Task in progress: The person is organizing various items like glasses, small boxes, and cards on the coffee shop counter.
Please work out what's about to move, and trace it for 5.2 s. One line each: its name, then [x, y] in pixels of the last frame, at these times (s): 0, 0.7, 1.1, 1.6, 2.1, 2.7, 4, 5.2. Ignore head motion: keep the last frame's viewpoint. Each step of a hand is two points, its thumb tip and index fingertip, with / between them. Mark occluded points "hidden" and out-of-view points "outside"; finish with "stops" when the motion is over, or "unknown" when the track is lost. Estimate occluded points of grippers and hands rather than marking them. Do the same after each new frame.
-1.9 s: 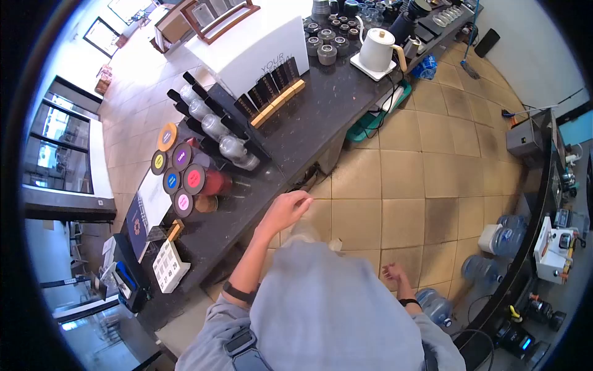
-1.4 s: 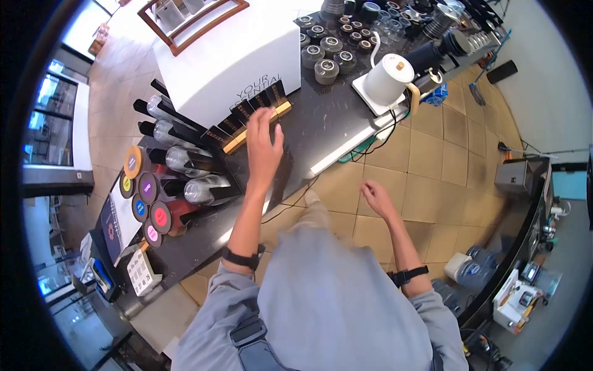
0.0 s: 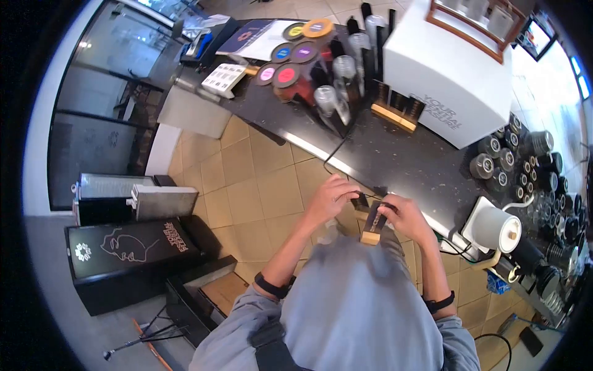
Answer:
black sign card on wooden base: [360, 205] [229, 207] [214, 150] [230, 79] [237, 65] [239, 62] [236, 57] [237, 52]
black sign card on wooden base: [374, 223] [238, 191] [224, 122] [239, 75] [236, 65] [234, 61] [250, 64] [250, 60]
left hand: [356, 196]/[357, 188] [208, 204]/[207, 201] [196, 142]/[196, 139] [212, 72]/[213, 70] [220, 56]/[221, 54] [223, 54]/[225, 50] [224, 54]/[226, 40] [226, 49]/[227, 46]
right hand: [383, 207]/[386, 205] [224, 189]/[229, 186] [216, 116]/[219, 113] [232, 72]/[234, 71] [233, 60]/[235, 59] [233, 57]/[235, 56] [247, 68]/[256, 56] [249, 67]/[258, 55]

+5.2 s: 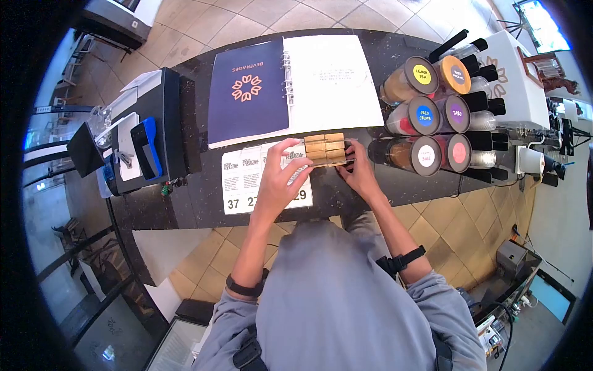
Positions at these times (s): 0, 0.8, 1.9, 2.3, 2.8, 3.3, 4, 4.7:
black sign card on wooden base: [316, 158] [316, 157] [317, 156] [318, 155] [318, 159] [356, 150] [356, 150] hidden
black sign card on wooden base: [337, 157] [336, 156] [337, 155] [337, 154] [338, 157] [367, 146] [367, 146] hidden
left hand: [310, 170]/[308, 163] [309, 167]/[309, 160] [322, 166]/[312, 127] [321, 164]/[314, 128] [323, 169]/[311, 132] [357, 159]/[352, 143] [497, 250]/[499, 235] [535, 154]/[535, 132]
right hand: [339, 168]/[346, 140] [344, 161]/[345, 152] [348, 163]/[343, 134] [349, 162]/[343, 135] [345, 164]/[348, 136] [402, 194]/[405, 199] [442, 271]/[440, 270] [534, 173]/[536, 164]

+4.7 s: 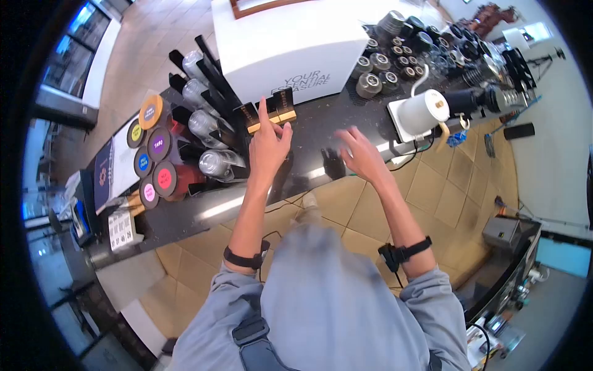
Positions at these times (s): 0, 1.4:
black sign card on wooden base: [269, 109] [337, 261]
black sign card on wooden base: [284, 104] [363, 248]
left hand: [288, 127]/[261, 100] [332, 267]/[331, 264]
right hand: [344, 150]/[340, 134] [367, 235]/[369, 233]

